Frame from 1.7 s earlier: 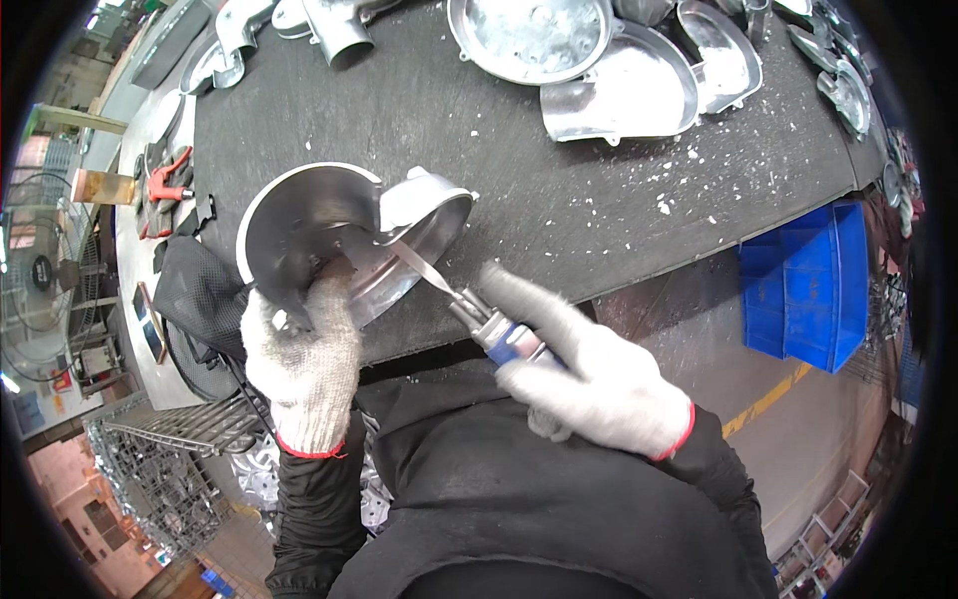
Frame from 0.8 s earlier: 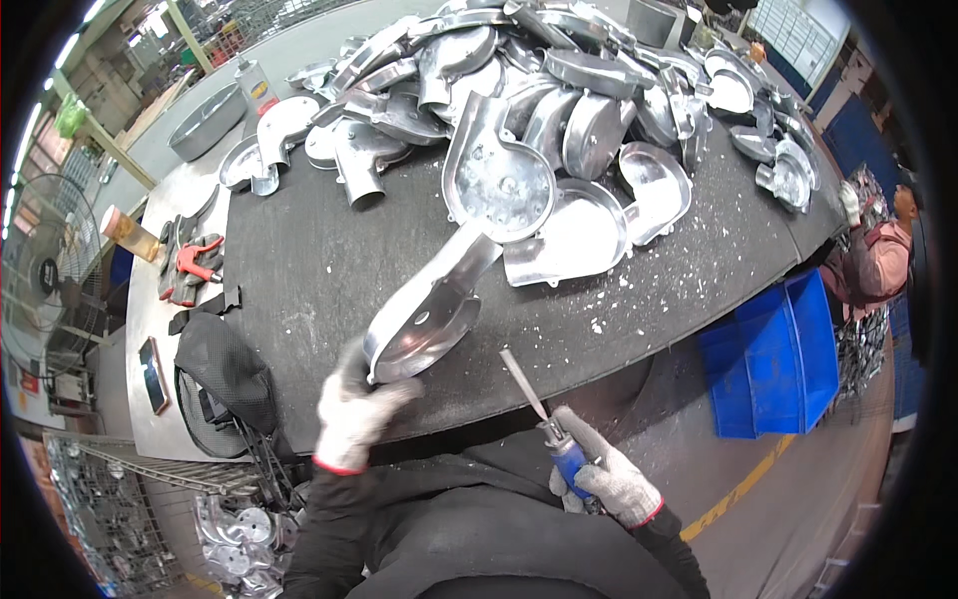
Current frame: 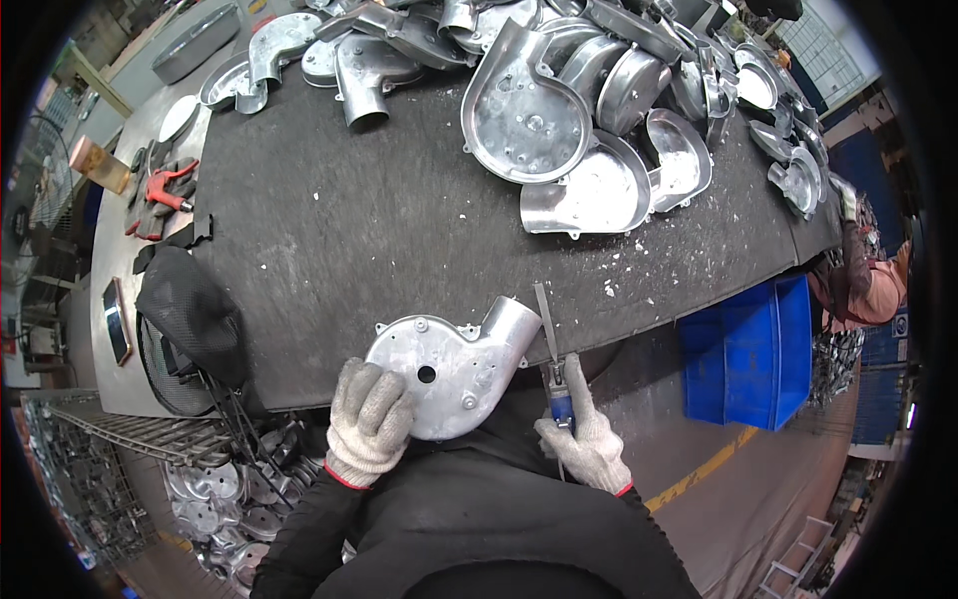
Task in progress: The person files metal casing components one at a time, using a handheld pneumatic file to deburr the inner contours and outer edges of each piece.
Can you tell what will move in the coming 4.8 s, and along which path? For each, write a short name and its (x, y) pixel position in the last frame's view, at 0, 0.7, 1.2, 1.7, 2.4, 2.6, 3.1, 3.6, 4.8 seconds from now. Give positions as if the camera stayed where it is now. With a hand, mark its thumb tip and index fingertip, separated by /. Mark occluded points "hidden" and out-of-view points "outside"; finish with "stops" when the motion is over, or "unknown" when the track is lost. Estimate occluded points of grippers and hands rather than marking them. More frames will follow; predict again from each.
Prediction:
silver spiral metal casing: (449, 370) (445, 369) (450, 370) (445, 369) (453, 367) (449, 368) (444, 370) (380, 385) (361, 304)
blue-handled pneumatic file: (558, 397) (552, 395) (557, 394) (551, 385) (564, 388) (559, 389) (553, 393) (545, 401) (478, 371)
left hand: (404, 427)/(410, 401) (404, 420)/(409, 393) (406, 422)/(413, 394) (400, 411)/(390, 384) (402, 418)/(385, 379) (397, 416)/(382, 371) (389, 418)/(373, 371) (318, 394)/(297, 372) (306, 315)/(321, 216)
right hand: (540, 427)/(572, 364) (532, 427)/(568, 360) (539, 427)/(568, 364) (528, 413)/(571, 350) (541, 416)/(588, 355) (538, 421)/(582, 355) (531, 422)/(573, 355) (523, 433)/(558, 364) (484, 392)/(471, 333)

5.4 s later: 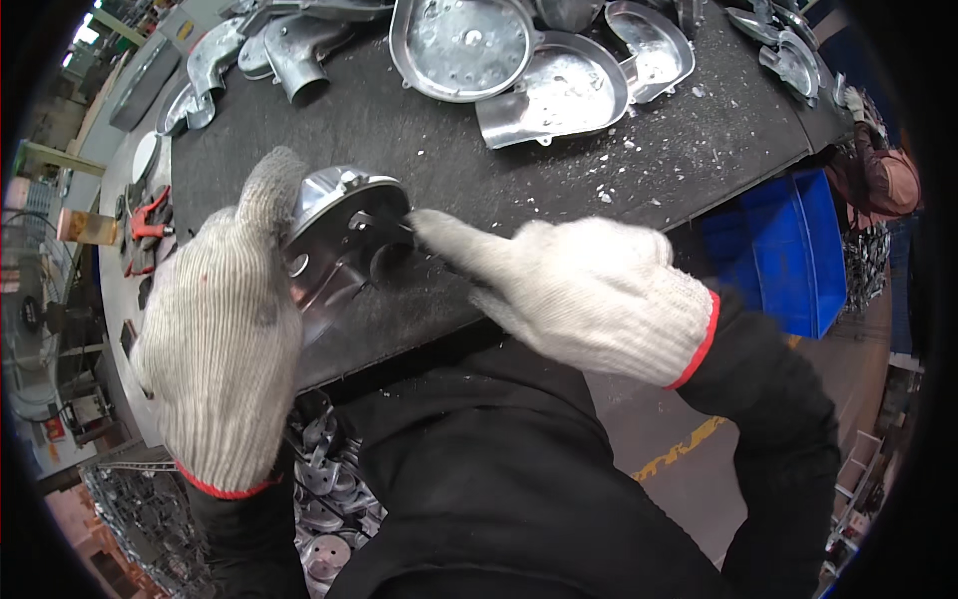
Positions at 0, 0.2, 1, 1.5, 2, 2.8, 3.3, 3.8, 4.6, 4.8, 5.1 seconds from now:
silver spiral metal casing: (341, 240) (346, 256) (359, 249) (355, 262) (333, 273) (324, 280) (316, 284) (299, 333) (304, 323) (295, 325) (293, 325)
blue-handled pneumatic file: (407, 229) (477, 323) (489, 319) (511, 293) (475, 342) (468, 342) (474, 342) (599, 301) (523, 384) (474, 372) (470, 364)
left hand: (268, 266)/(277, 176) (251, 301)/(282, 200) (270, 271)/(295, 180) (287, 296)/(289, 198) (274, 298)/(268, 214) (255, 303)/(251, 223) (253, 325)/(251, 255) (249, 336)/(228, 271) (252, 371)/(239, 303) (246, 375)/(232, 305) (251, 376)/(233, 309)
right hand: (512, 293)/(458, 227) (489, 304)/(450, 274) (497, 333)/(478, 277) (524, 354)/(472, 280) (490, 360)/(453, 304) (497, 378)/(464, 284) (488, 375)/(474, 297) (597, 353)/(612, 254) (530, 430)/(510, 314) (479, 421)/(453, 314) (480, 413)/(450, 312)

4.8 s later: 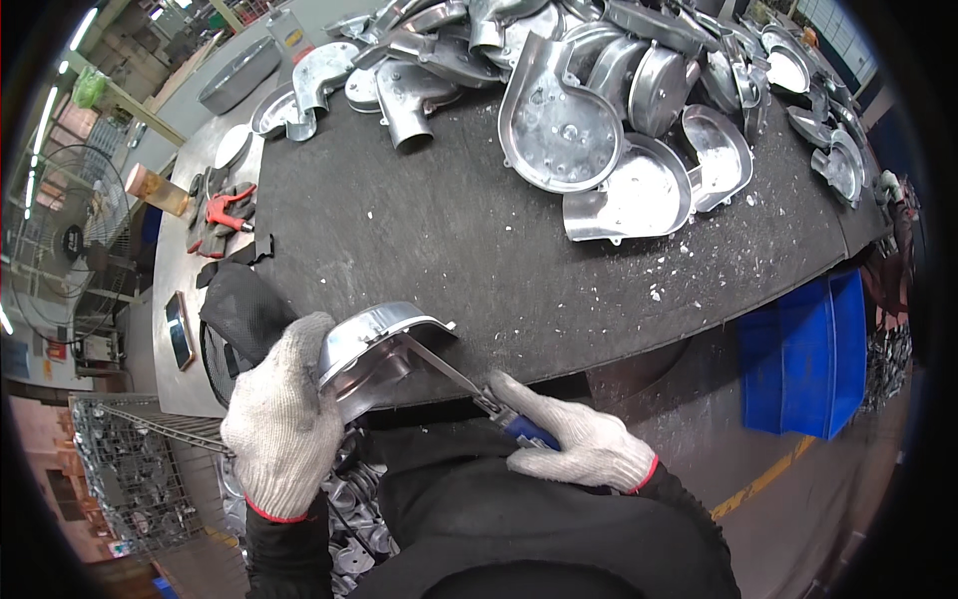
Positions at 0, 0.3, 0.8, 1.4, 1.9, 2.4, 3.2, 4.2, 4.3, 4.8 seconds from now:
silver spiral metal casing: (374, 353) (371, 353) (376, 355) (377, 357) hidden hidden hidden (384, 287) (375, 310) (404, 312)
blue-handled pneumatic file: (515, 424) (513, 417) (504, 413) (501, 417) hidden hidden hidden (545, 339) (540, 349) (579, 372)
left hand: (315, 384)/(322, 322) (319, 387)/(320, 326) (311, 390)/(320, 329) (324, 390)/(324, 329) (730, 341)/(747, 312) (771, 374)/(785, 349) (744, 438)/(756, 415) (625, 290)/(604, 265) (559, 277)/(533, 258) (378, 341)/(351, 321)
right hand: (512, 465)/(506, 371) (515, 458)/(503, 370) (512, 440)/(488, 376) (514, 442)/(490, 384) (537, 467)/(569, 379) (531, 417)/(561, 358) (587, 428)/(599, 405) (551, 389)/(564, 328) (545, 386)/(547, 331) (567, 395)/(578, 338)

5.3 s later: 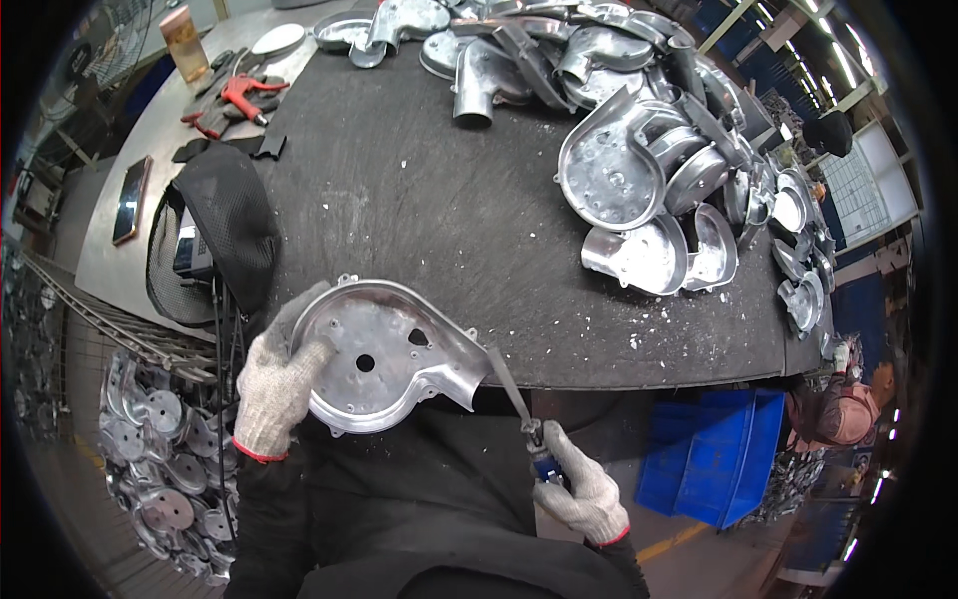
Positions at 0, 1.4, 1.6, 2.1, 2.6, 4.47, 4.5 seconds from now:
silver spiral metal casing: (382, 353) (387, 293) (374, 323) (361, 409) (357, 419) (383, 403) (384, 404)
blue-handled pneumatic file: (543, 457) (539, 457) (543, 448) (524, 457) (518, 461) (528, 426) (533, 419)
left hand: (323, 349)/(324, 293) (319, 293)/(309, 237) (322, 327)/(309, 289) (324, 439)/(292, 415) (335, 450)/(290, 418) (308, 431)/(304, 419) (308, 432)/(305, 420)
right hand: (539, 487)/(555, 422) (536, 490)/(549, 420) (534, 486)/(561, 418) (536, 479)/(528, 427) (537, 481)/(516, 431) (537, 475)/(533, 416) (539, 470)/(535, 412)

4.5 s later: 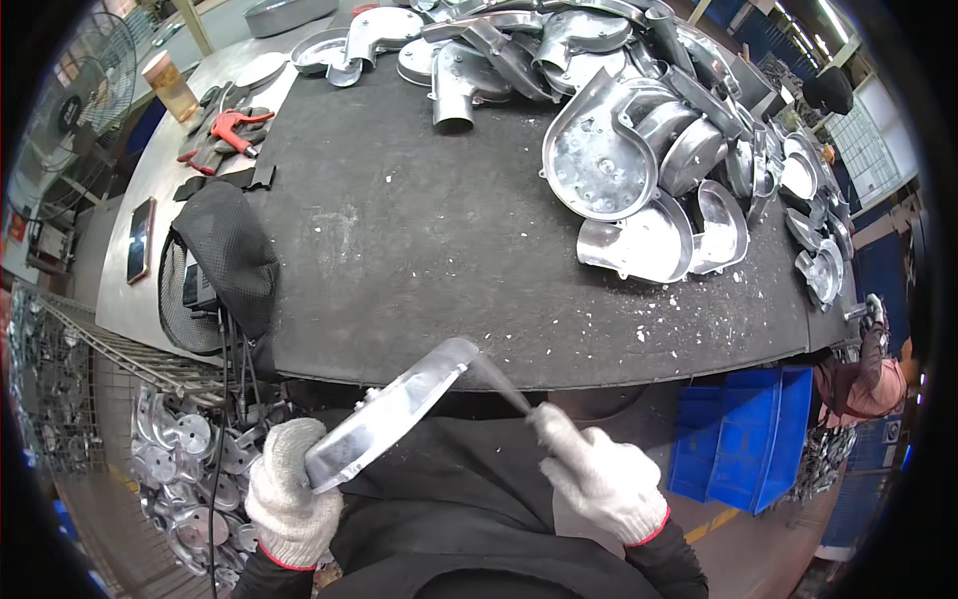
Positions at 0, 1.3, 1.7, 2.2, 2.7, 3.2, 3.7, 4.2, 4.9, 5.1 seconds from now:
silver spiral metal casing: (386, 415) (420, 407) (452, 400) (450, 397) (475, 370) (555, 325) (392, 346) (388, 361) (408, 356) (413, 356)
blue-handled pneumatic file: (539, 422) (529, 516) (558, 510) (558, 520) (581, 501) (641, 428) (553, 429) (541, 460) (550, 465) (551, 451)
left hand: (315, 444)/(313, 432) (350, 452)/(360, 390) (371, 461)/(393, 379) (384, 439)/(392, 379) (399, 392)/(413, 342) (478, 337)/(486, 308) (297, 387)/(292, 353) (293, 414)/(297, 373) (299, 420)/(316, 377) (302, 419)/(321, 377)
right hand: (547, 474)/(540, 416) (545, 552)/(513, 470) (574, 538)/(557, 462) (575, 539)/(551, 471) (565, 526)/(562, 445) (622, 461)/(656, 388) (558, 467)/(562, 391) (557, 495)/(544, 414) (568, 486)/(542, 420) (567, 478)/(549, 412)

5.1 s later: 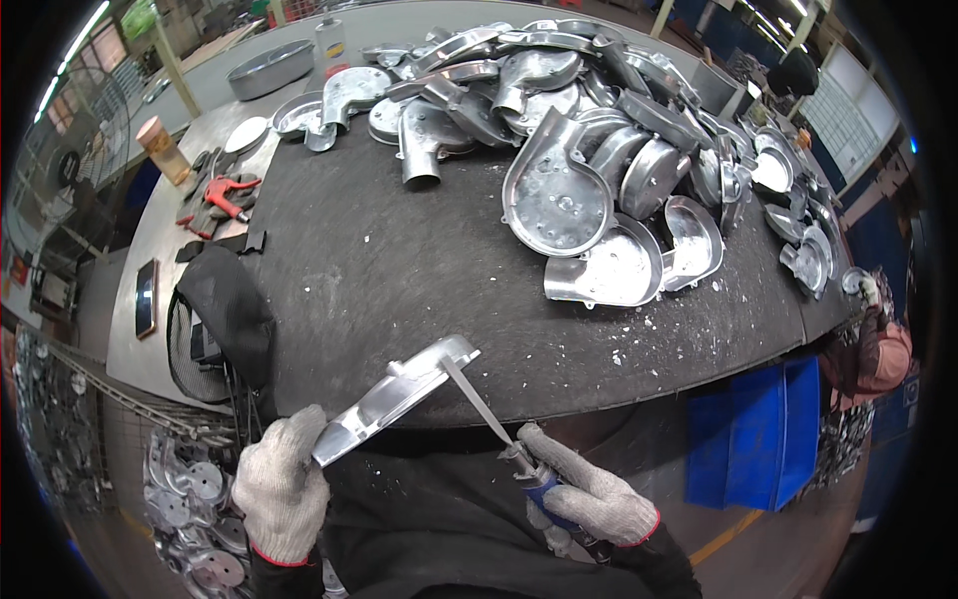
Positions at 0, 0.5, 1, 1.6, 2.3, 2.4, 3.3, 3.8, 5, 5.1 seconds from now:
silver spiral metal casing: (397, 395) (433, 384) (435, 387) (435, 389) (439, 397) (436, 400) (424, 406) (425, 408) (430, 403) (431, 403)
blue-handled pneumatic file: (533, 475) (510, 486) (534, 499) (518, 509) (523, 513) (521, 512) (483, 531) (473, 556) (484, 504) (496, 505)
left hand: (303, 454)/(316, 416) (347, 467)/(358, 414) (350, 469)/(360, 414) (350, 466)/(362, 415) (345, 480)/(359, 429) (344, 488)/(356, 435) (344, 489)/(342, 432) (340, 488)/(342, 436) (343, 486)/(346, 427) (344, 485)/(345, 426)
right hand: (548, 498)/(530, 439) (521, 532)/(516, 465) (546, 522)/(536, 449) (523, 526)/(511, 470) (538, 541)/(521, 471) (531, 538)/(519, 477) (494, 542)/(469, 497) (483, 576)/(452, 519) (499, 549)/(481, 494) (501, 544)/(490, 485)

